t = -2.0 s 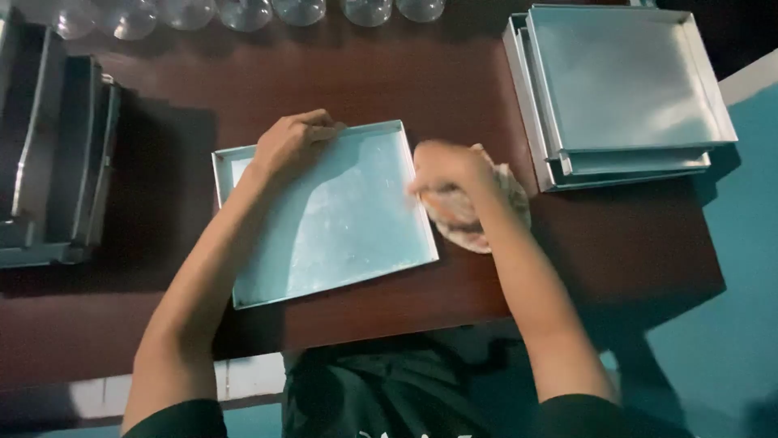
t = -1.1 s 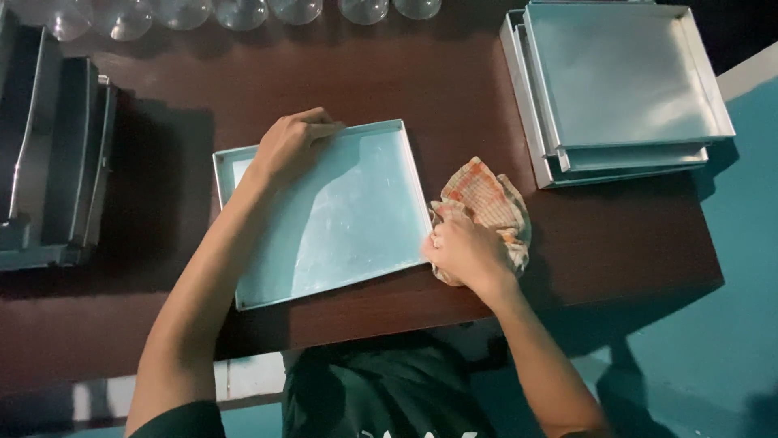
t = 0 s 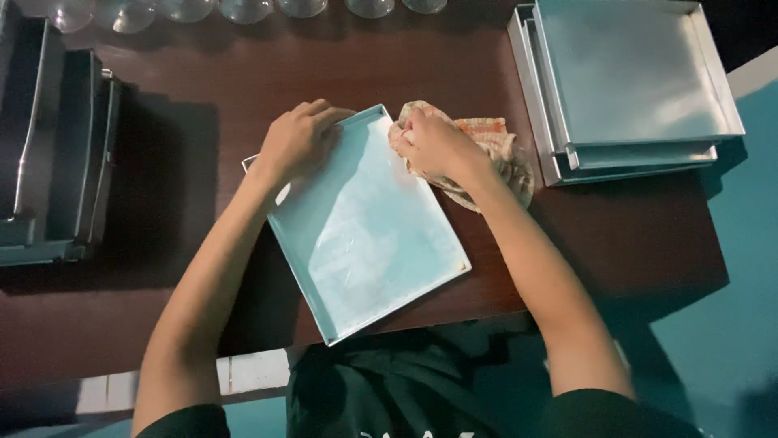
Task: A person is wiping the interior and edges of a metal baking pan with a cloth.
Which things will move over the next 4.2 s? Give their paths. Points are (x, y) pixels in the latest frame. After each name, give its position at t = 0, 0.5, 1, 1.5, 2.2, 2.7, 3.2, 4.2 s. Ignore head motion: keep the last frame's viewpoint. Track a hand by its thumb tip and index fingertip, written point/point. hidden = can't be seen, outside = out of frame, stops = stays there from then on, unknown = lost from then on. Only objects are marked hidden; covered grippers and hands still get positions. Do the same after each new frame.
beige and orange checked cloth: (474, 158) (473, 157) (497, 233) (485, 211) (495, 242) (484, 209) (471, 184) (477, 176)
left hand: (335, 130)/(346, 118) (342, 134)/(347, 130) (337, 129)/(346, 125) (334, 135)/(347, 136) (333, 134)/(339, 136) (334, 133)/(341, 141) (330, 129)/(336, 137) (340, 136)/(345, 140)
right hand: (401, 141)/(413, 132) (390, 128)/(404, 136) (433, 264)/(444, 266) (408, 183)/(424, 194) (439, 273)/(455, 247) (407, 172)/(423, 179) (408, 185)/(418, 182) (398, 152)/(410, 154)

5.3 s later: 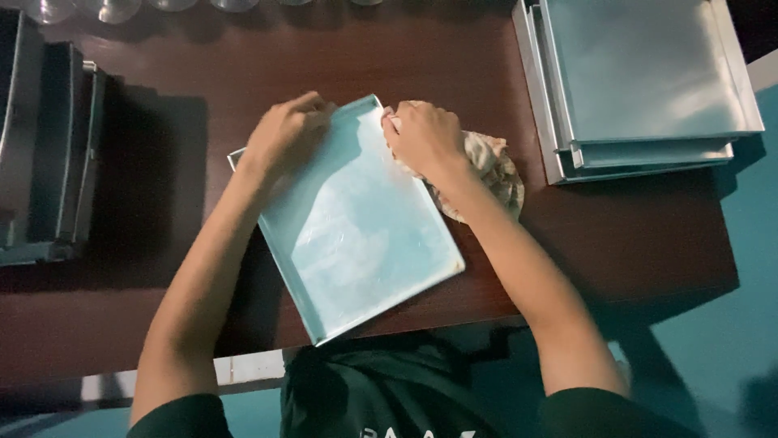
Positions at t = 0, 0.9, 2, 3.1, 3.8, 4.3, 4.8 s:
shallow rectangular metal baking pan: (346, 215) (328, 205) (323, 208) (321, 203) stops
beige and orange checked cloth: (472, 168) (490, 172) (477, 170) (479, 185) (474, 189) (478, 198) (477, 213)
left hand: (329, 120)/(333, 100) (254, 119)/(232, 74) (323, 130)/(336, 126) (316, 127)/(326, 124) (316, 128)/(329, 124) (308, 123)/(321, 122) (309, 127)/(324, 126)
right hand: (387, 119)/(404, 127) (437, 151)/(448, 137) (413, 132)/(426, 140) (412, 145)/(422, 152) (410, 134)/(421, 140) (421, 212)/(434, 217) (421, 185)/(433, 185)

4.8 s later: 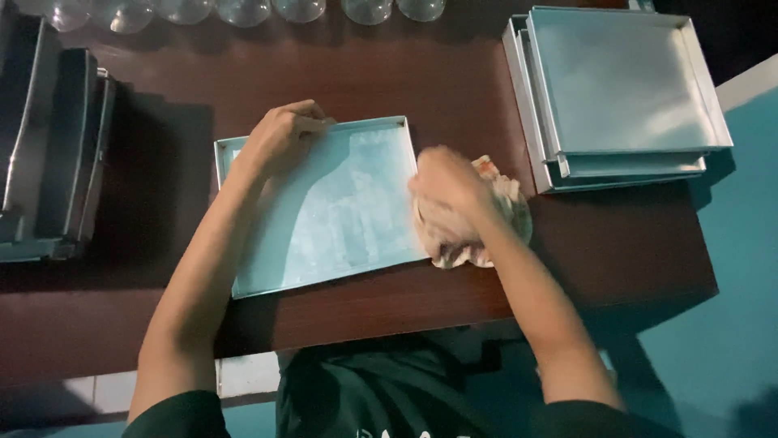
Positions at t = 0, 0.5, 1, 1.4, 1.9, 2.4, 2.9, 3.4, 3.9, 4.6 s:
shallow rectangular metal baking pan: (323, 203) (322, 201) (323, 203) (320, 195) (322, 197) (322, 195) (320, 198) (314, 217) (304, 222) (327, 227)
beige and orange checked cloth: (472, 217) (472, 195) (469, 223) (470, 214) (465, 188) (465, 187) (477, 213) (485, 221) (471, 187) (467, 188)
left hand: (314, 132)/(328, 131) (313, 130)/(325, 128) (318, 130)/(331, 130) (310, 126)/(321, 126) (316, 123)/(323, 129) (317, 122)/(325, 125) (313, 127)/(323, 127) (266, 131)/(276, 131) (292, 129)/(300, 119) (299, 142)/(311, 126)
right hand: (419, 189)/(430, 190) (412, 180)/(427, 197) (416, 193)/(431, 197) (404, 201)/(433, 210) (409, 134)/(433, 139) (396, 135)/(409, 140) (413, 208)/(427, 215) (417, 193)/(428, 197) (401, 135)/(414, 132) (382, 136)/(393, 141)

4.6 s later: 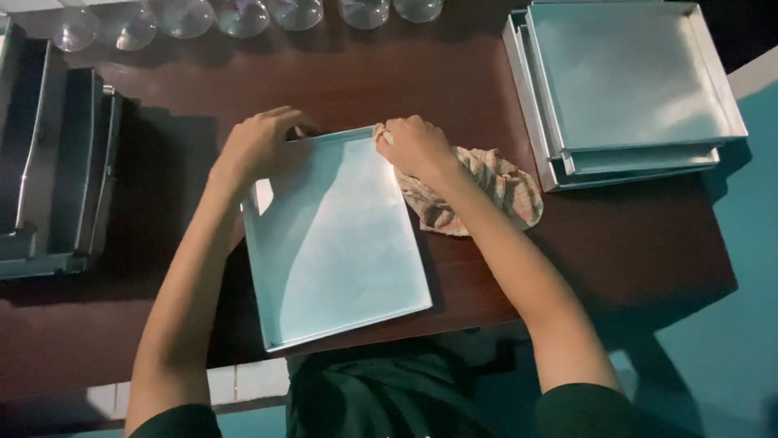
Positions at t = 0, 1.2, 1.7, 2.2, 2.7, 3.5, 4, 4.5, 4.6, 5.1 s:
shallow rectangular metal baking pan: (329, 234) (330, 231) (325, 223) (327, 226) (327, 227) (325, 228) (327, 230) (344, 224) stops
beige and orange checked cloth: (469, 189) (467, 195) (485, 250) (459, 203) (444, 182) (442, 174) (445, 168) (461, 173) (461, 174) (454, 167)
left hand: (298, 150)/(310, 133) (316, 138)/(325, 138) (308, 133)/(318, 132) (312, 135)/(319, 137) (309, 135)/(315, 140) (311, 135)/(319, 137) (311, 135)/(317, 140) (291, 132)/(275, 118) (288, 135)/(291, 131) (274, 131)/(288, 124)
right hand: (381, 140)/(393, 144) (381, 154)/(394, 159) (414, 275)/(436, 289) (377, 144)/(393, 157) (363, 161)/(355, 151) (367, 157)/(367, 155) (365, 147)/(370, 144) (396, 154)/(399, 152) (395, 155)/(399, 155) (372, 158)/(380, 161)

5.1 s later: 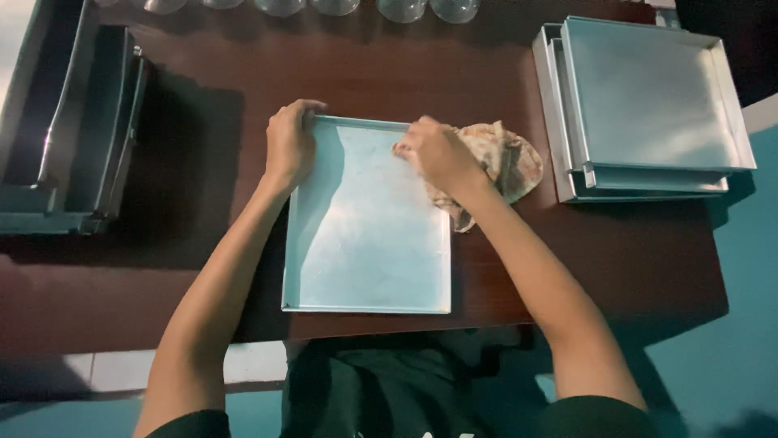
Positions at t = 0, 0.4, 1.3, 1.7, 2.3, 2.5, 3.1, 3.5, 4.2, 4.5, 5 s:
beige and orange checked cloth: (481, 168) (475, 160) (431, 144) (429, 148) (430, 146) (432, 149) (472, 171) (470, 176) (464, 184) (465, 176) (464, 194)
left hand: (306, 113)/(321, 108) (308, 116)/(323, 108) (313, 133)/(320, 107) (325, 137)/(314, 101) (318, 121)/(322, 99) (309, 128)/(318, 105) (316, 118)/(329, 122) (317, 117)/(328, 121) (318, 118)/(328, 122) (311, 115)/(325, 120) (312, 113)/(323, 121)
right hand: (401, 151)/(409, 154) (391, 142)/(399, 147) (327, 140)/(330, 154) (342, 158)/(336, 161) (342, 144)/(340, 154) (387, 163)/(359, 158) (432, 192)/(429, 194) (430, 207)/(429, 204) (414, 215)/(418, 212) (406, 198)/(418, 195) (416, 239)/(421, 231)

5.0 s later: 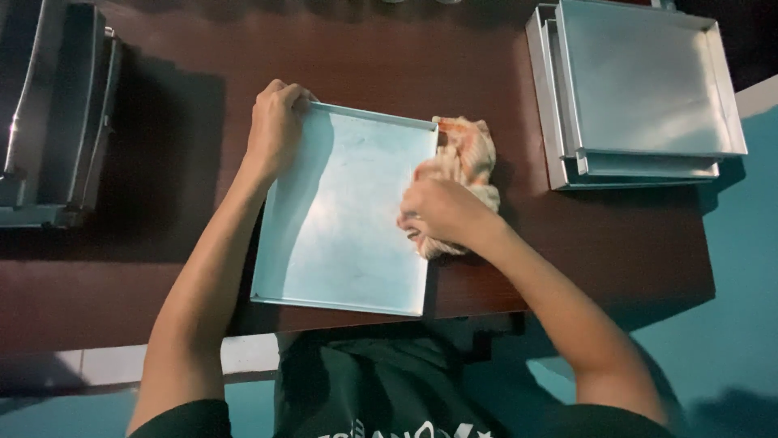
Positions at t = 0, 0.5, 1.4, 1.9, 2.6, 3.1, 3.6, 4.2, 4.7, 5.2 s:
beige and orange checked cloth: (455, 183) (459, 193) (458, 203) (456, 203) (453, 215) (456, 216) (452, 218) (457, 214) (458, 211) (451, 214)
left hand: (297, 98)/(309, 106) (288, 96)/(307, 96) (282, 97)/(304, 91) (290, 92)/(304, 90) (283, 92)/(304, 88) (289, 89)/(300, 95) stops
right hand: (406, 229)/(412, 221) (413, 245)/(413, 239) (410, 257)/(410, 254) (410, 244)/(404, 247) (416, 281)/(409, 283) (411, 271)/(405, 266) (403, 268)/(400, 261) (399, 253)/(407, 243) (395, 231)/(406, 225) (387, 251)/(393, 251)

